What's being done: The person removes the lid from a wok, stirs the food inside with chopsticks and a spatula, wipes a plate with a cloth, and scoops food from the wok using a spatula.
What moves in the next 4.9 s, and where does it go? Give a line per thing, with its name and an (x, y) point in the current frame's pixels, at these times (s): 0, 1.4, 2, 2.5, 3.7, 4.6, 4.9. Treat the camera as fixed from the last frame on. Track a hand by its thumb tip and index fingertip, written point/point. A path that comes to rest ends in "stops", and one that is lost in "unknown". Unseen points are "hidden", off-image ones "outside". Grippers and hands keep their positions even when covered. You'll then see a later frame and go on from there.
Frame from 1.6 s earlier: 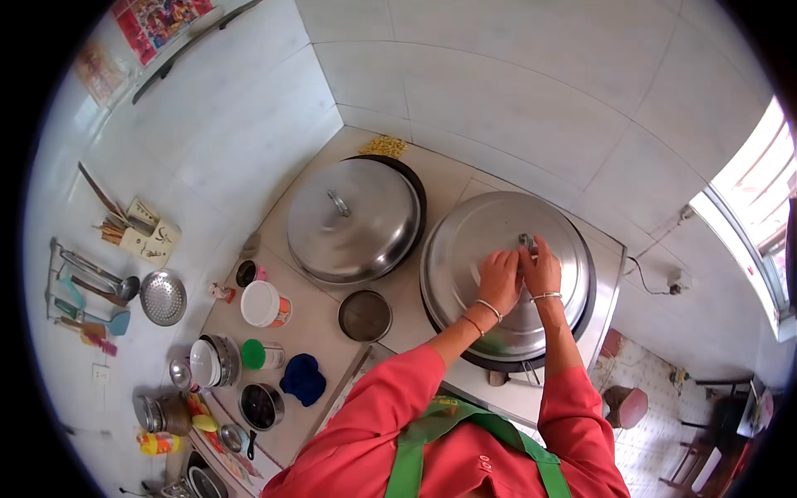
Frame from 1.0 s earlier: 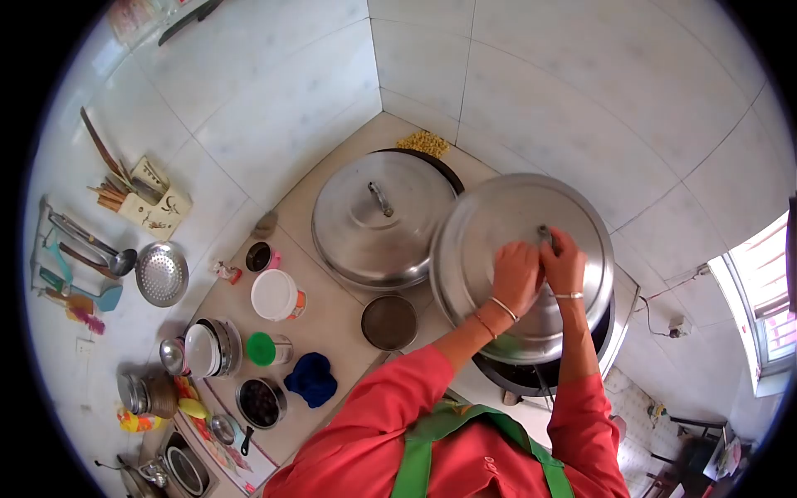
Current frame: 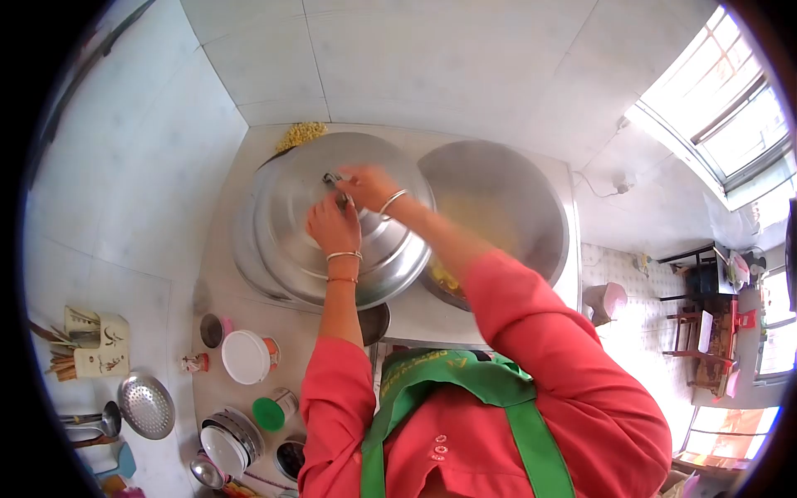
metal spatula: hidden (546, 230) (512, 234) (533, 220) hidden hidden (519, 263)
left hand: (347, 204)/(336, 196) (541, 295)/(538, 292) (511, 269)/(511, 268) (519, 260)/(519, 260) (504, 222)/(513, 222) (512, 224)/(517, 223) (548, 257)/(552, 258)
right hand: (343, 182)/(340, 171) (566, 239)/(568, 239) (523, 239)/(524, 241) (550, 221)/(549, 220) (509, 245)/(504, 236) (508, 240)/(502, 237) (535, 258)/(534, 262)

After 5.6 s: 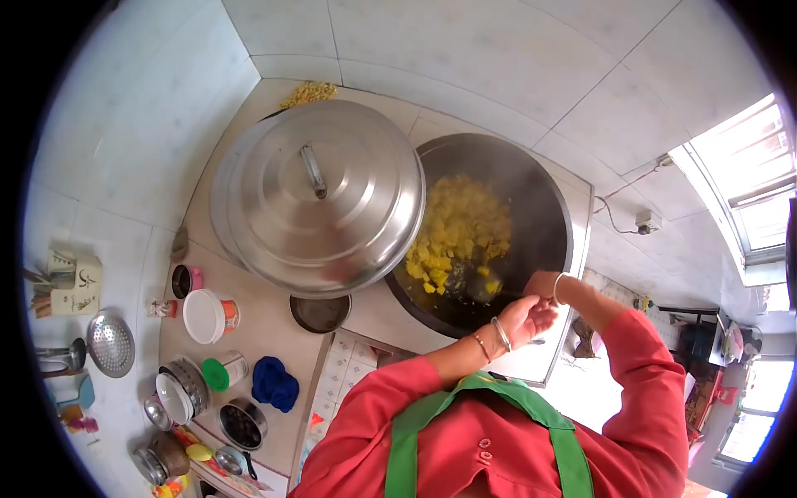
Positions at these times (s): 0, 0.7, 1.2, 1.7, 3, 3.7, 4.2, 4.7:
metal spatula: (501, 288) (515, 258) hidden hidden (525, 249) (493, 245) (474, 262) (453, 279)
left hand: (536, 296)/(543, 302) (538, 290)/(544, 294) (529, 244)/(539, 247) (527, 275)/(541, 278) (516, 289)/(520, 292) (518, 281)/(520, 280) (482, 270)/(481, 262) (497, 283)/(503, 284)
right hand: (530, 299)/(533, 301) (526, 276)/(527, 275) (525, 259)/(529, 246) (526, 285)/(525, 269) (551, 262)/(546, 260) (515, 257)/(519, 259) (467, 265)/(470, 266) (518, 283)/(512, 280)

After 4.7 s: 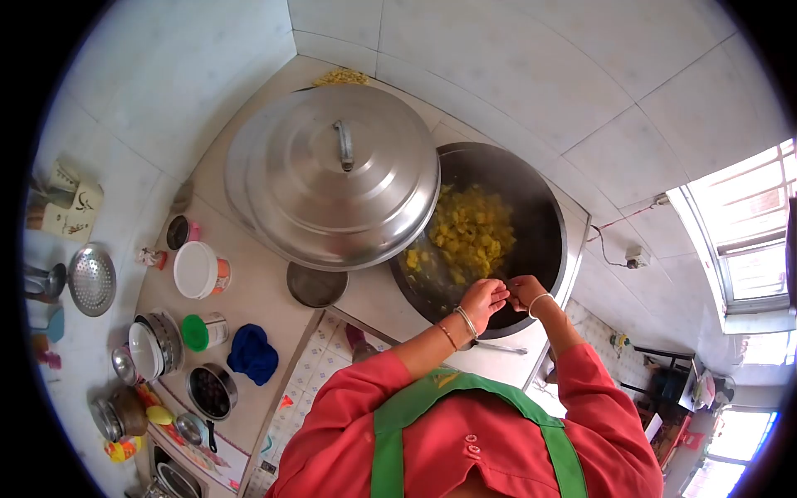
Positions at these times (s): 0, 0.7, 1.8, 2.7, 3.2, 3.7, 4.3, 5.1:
metal spatula: (451, 276) (474, 252) (463, 259) (484, 229) (479, 271) (489, 281) (486, 268) (482, 251)
left hand: (496, 281)/(501, 283) (492, 296)/(494, 297) (476, 302)/(480, 305) (484, 303)/(488, 307) (493, 307)/(496, 314) (496, 308)/(500, 315) (497, 298)/(502, 305) (479, 297)/(482, 300)
right hand: (512, 288)/(506, 285) (484, 273)/(483, 257) (483, 290)/(476, 275) (490, 248)/(487, 236) (500, 303)/(492, 285) (511, 318)/(507, 304) (485, 313)/(481, 307) (498, 281)/(495, 266)

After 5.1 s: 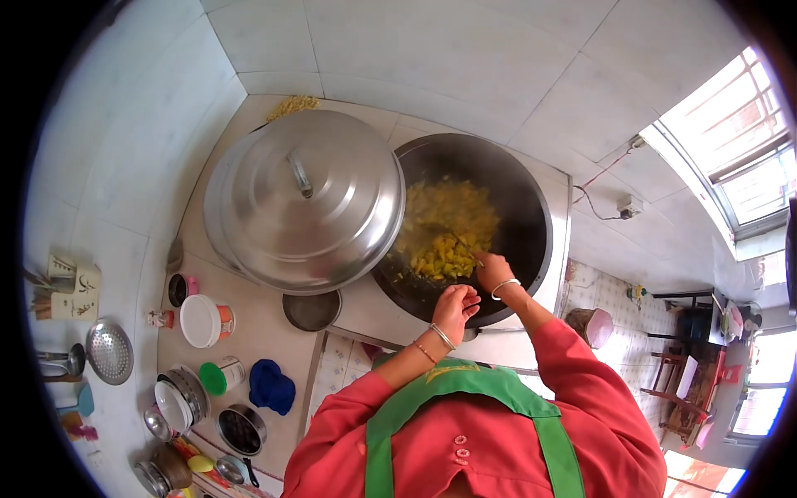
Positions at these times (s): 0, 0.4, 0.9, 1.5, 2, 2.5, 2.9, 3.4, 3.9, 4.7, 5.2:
metal spatula: (458, 240) (495, 215) (497, 255) (450, 232) (447, 273) (415, 270) (401, 267) (409, 269) stops
left hand: (463, 287)/(468, 289) (462, 287)/(467, 289) (466, 287)/(472, 290) (454, 286)/(459, 287) (456, 303)/(462, 296) (428, 303)/(428, 293) (408, 310)/(415, 301) (380, 302)/(388, 298) (350, 322)/(352, 319) (56, 360)/(53, 346) (55, 351)/(53, 340)
right hand: (483, 265)/(477, 251) (513, 243)/(507, 230) (521, 273)/(514, 264) (477, 262)/(467, 247) (458, 307)/(459, 290) (421, 308)/(419, 306) (409, 310)/(402, 307) (387, 306)/(384, 311) (343, 295)/(337, 283) unknown

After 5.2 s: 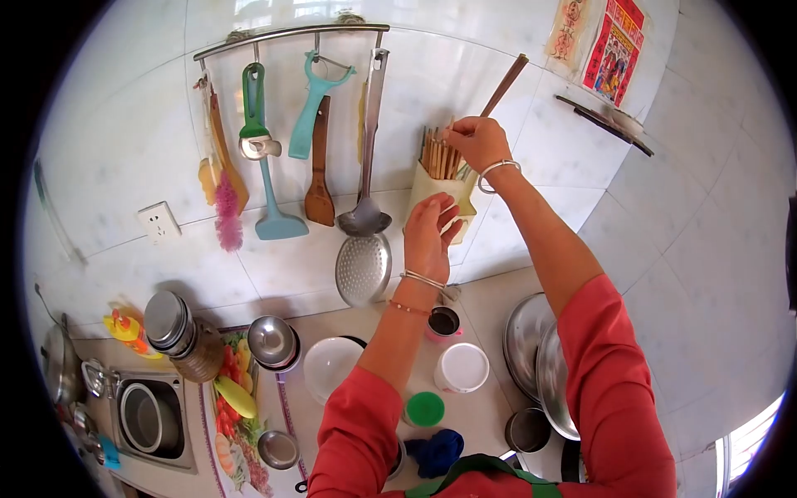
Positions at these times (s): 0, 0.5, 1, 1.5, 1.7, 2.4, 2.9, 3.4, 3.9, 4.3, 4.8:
pair of wooden chopsticks: (448, 144) (502, 104) (577, 346) outside outside (642, 469) (626, 464) (621, 461) (637, 462) (672, 466) (707, 483)
left hand: (434, 203)/(443, 197) (468, 209)/(481, 205) (600, 368)/(605, 369) outside outside (616, 478)/(616, 478) unknown
right hand: (445, 133)/(452, 131) (547, 69)/(550, 76) (624, 407)/(624, 390) (626, 486)/(616, 493) outside (649, 465)/(644, 467) (631, 461)/(629, 462) (626, 459)/(624, 460) (650, 462)/(644, 463) (690, 462)/(689, 461) (720, 461)/(720, 465)

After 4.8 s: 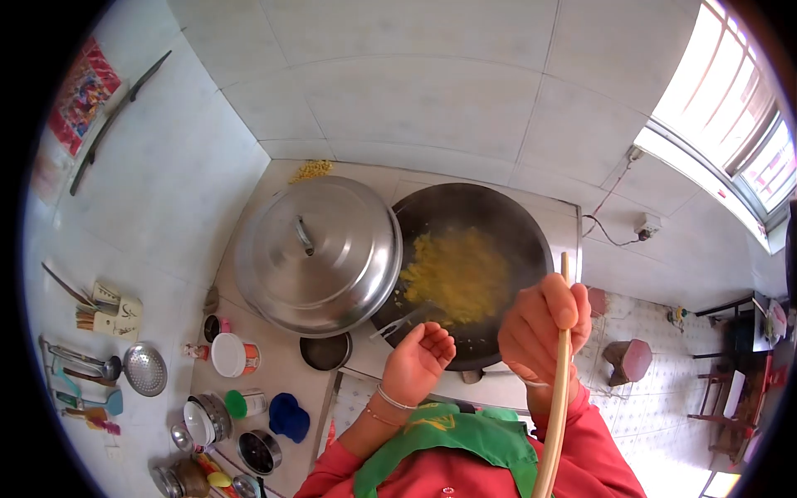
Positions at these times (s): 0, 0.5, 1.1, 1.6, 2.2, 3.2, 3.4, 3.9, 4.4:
metal spatula: (406, 320) (406, 320) (406, 320) (406, 320) (401, 321) (478, 286) (464, 305) (457, 298) (481, 297)
pair of wooden chopsticks: (560, 380) (512, 341) (477, 359) (438, 381) (403, 370) stops
left hand: (421, 327)/(432, 328) (414, 327)/(425, 328) (363, 318)/(371, 319) (351, 322)/(357, 322) (351, 330)/(357, 330) (427, 348)/(433, 349) stops
right hand: (579, 281)/(570, 318) (542, 265)/(533, 278) (508, 343)/(499, 349) (459, 376)/(449, 378) (427, 378)/(419, 380) (475, 307)/(475, 296) (460, 328)/(458, 318) (450, 323)/(452, 315) (479, 325)/(479, 314)

